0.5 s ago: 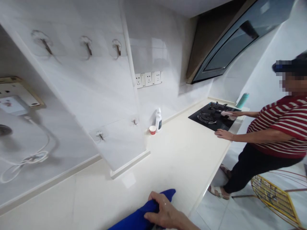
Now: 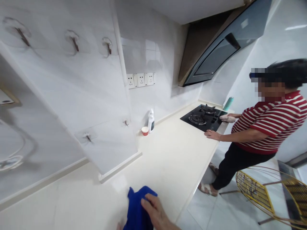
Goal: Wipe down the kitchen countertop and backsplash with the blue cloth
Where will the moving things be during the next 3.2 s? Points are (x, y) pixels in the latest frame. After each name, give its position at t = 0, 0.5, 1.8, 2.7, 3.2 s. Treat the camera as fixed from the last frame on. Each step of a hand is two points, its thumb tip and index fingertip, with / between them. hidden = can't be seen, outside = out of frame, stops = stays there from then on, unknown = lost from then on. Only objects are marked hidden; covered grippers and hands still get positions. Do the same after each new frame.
blue cloth: (139, 210) (126, 214) outside (85, 184) (83, 186)
right hand: (143, 199)/(146, 206) (149, 184)/(149, 192) (154, 210)/(150, 206) unknown

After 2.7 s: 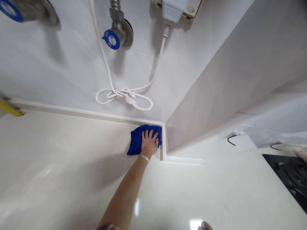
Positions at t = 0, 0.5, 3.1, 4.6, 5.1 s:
blue cloth: (145, 139) (144, 141) (114, 164) (125, 150) (129, 143)
left hand: (157, 139)/(157, 133) (157, 143)/(157, 135) (128, 173)/(130, 159) (131, 142)/(131, 134) (134, 135)/(134, 128)

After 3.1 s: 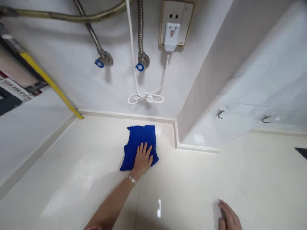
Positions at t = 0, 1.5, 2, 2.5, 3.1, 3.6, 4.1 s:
blue cloth: (140, 148) (146, 138) (149, 134) (147, 162) (136, 225) outside outside
left hand: (151, 154)/(151, 145) (150, 132)/(150, 127) (152, 127)/(152, 123) (154, 158)/(156, 150) (142, 214)/(142, 197) outside outside

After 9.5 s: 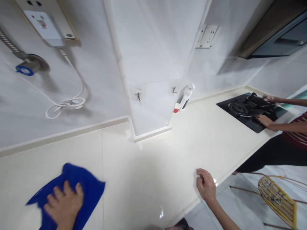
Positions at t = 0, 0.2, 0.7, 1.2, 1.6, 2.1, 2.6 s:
blue cloth: (68, 197) (108, 168) (151, 194) (106, 189) (166, 175) (172, 174) (216, 163)
left hand: (84, 178)/(73, 176) (114, 159)/(106, 154) (161, 186)/(163, 173) (114, 178)/(107, 168) (174, 170)/(172, 158) (149, 167)/(144, 156) (128, 174)/(118, 168)
right hand: (200, 178)/(197, 175) (200, 177)/(197, 175) (201, 177)/(197, 174) (201, 177)/(197, 174) (202, 177)/(197, 173) (167, 178)/(167, 162) (209, 162)/(212, 152)

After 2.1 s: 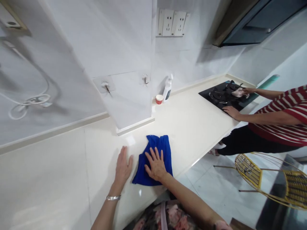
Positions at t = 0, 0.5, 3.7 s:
blue cloth: (154, 160) (194, 147) (164, 119)
left hand: (132, 157)/(127, 148) (112, 165)/(103, 162) (110, 166)/(99, 163)
right hand: (149, 164)/(149, 151) (189, 146)/(192, 138) (158, 122)/(156, 116)

